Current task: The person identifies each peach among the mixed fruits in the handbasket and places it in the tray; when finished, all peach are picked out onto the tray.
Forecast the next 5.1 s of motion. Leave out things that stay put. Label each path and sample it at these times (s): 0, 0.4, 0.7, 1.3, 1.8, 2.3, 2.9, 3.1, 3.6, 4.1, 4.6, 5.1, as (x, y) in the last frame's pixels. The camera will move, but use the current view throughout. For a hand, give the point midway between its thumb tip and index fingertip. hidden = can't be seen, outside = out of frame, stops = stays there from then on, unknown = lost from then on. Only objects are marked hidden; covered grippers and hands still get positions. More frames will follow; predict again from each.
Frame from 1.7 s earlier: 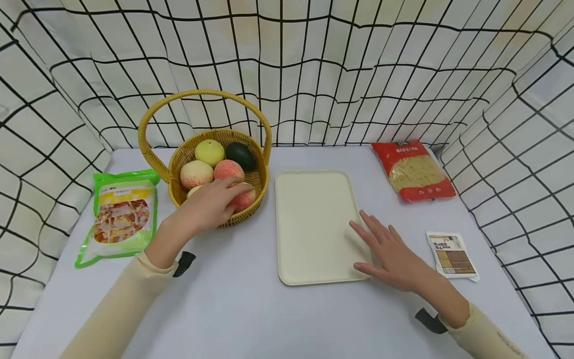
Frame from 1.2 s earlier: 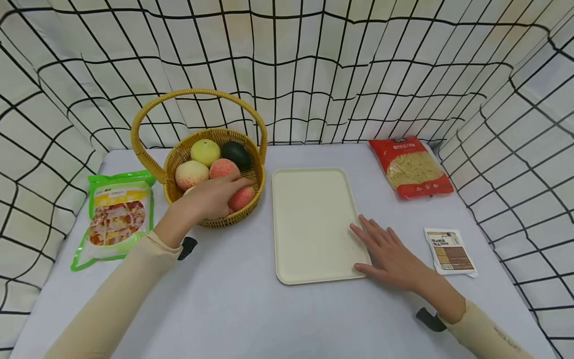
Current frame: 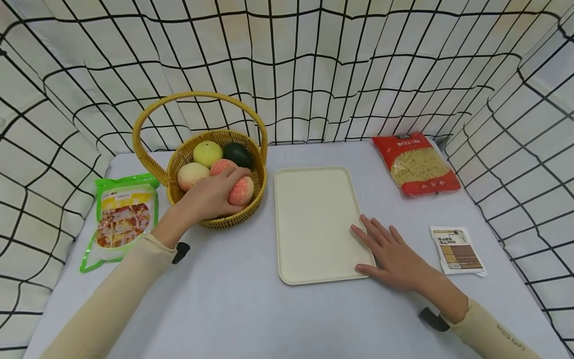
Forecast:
pink and cream peach: (240, 189) (238, 188) (236, 185) (233, 183) (231, 184) (232, 183) (237, 183) (238, 183) (240, 184) (248, 184) (256, 185) (264, 186)
left hand: (238, 191) (236, 189) (234, 185) (232, 183) (232, 183) (232, 183) (237, 183) (238, 183) (240, 184) (249, 184) (257, 183) (265, 183)

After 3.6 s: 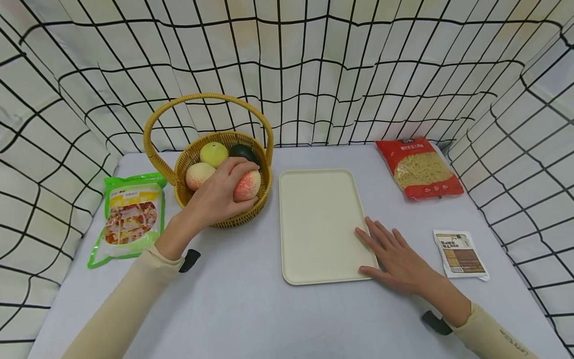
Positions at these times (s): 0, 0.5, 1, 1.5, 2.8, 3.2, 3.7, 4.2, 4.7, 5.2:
pink and cream peach: (247, 184) (255, 185) (262, 185) (270, 186) (283, 192) (288, 194) (292, 198) (297, 198) (301, 201) (303, 204)
left hand: (247, 184) (255, 184) (263, 183) (270, 184) (283, 192) (288, 194) (292, 198) (296, 199) (299, 200) (302, 203)

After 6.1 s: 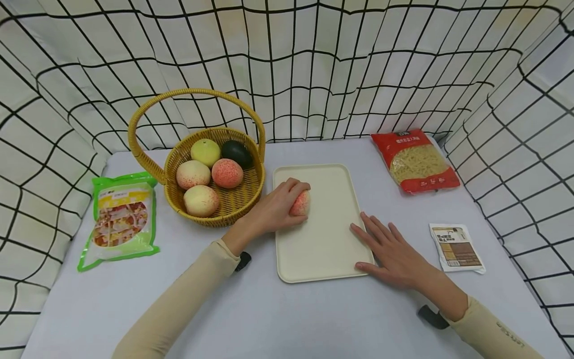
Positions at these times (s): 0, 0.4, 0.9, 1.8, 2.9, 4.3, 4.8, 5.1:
left hand: (298, 202) (297, 200) (298, 198) (298, 191) (271, 181) (230, 168) stops

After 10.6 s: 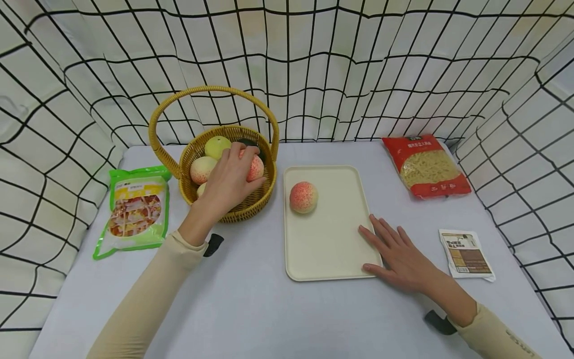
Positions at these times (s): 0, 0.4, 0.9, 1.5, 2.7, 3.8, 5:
reddish pink peach: (250, 168) (253, 167) (258, 168) (260, 169) (267, 170) (290, 174) (326, 185)
left hand: (251, 166) (253, 166) (258, 167) (260, 168) (270, 170) (291, 173) (326, 186)

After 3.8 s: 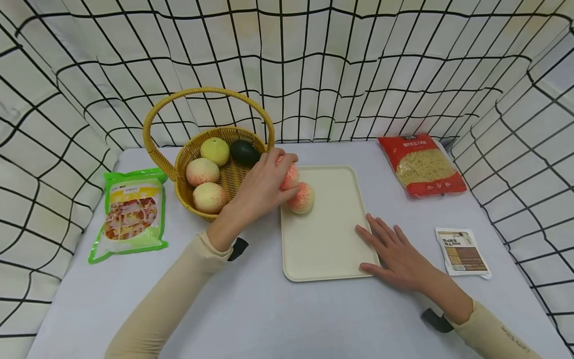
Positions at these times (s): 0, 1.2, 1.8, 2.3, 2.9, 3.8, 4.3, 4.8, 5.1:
reddish pink peach: (286, 175) (322, 185) (328, 187) (334, 189) (338, 192) (341, 195) (341, 198) stops
left hand: (287, 174) (322, 186) (328, 188) (333, 190) (336, 192) (339, 195) (338, 200) stops

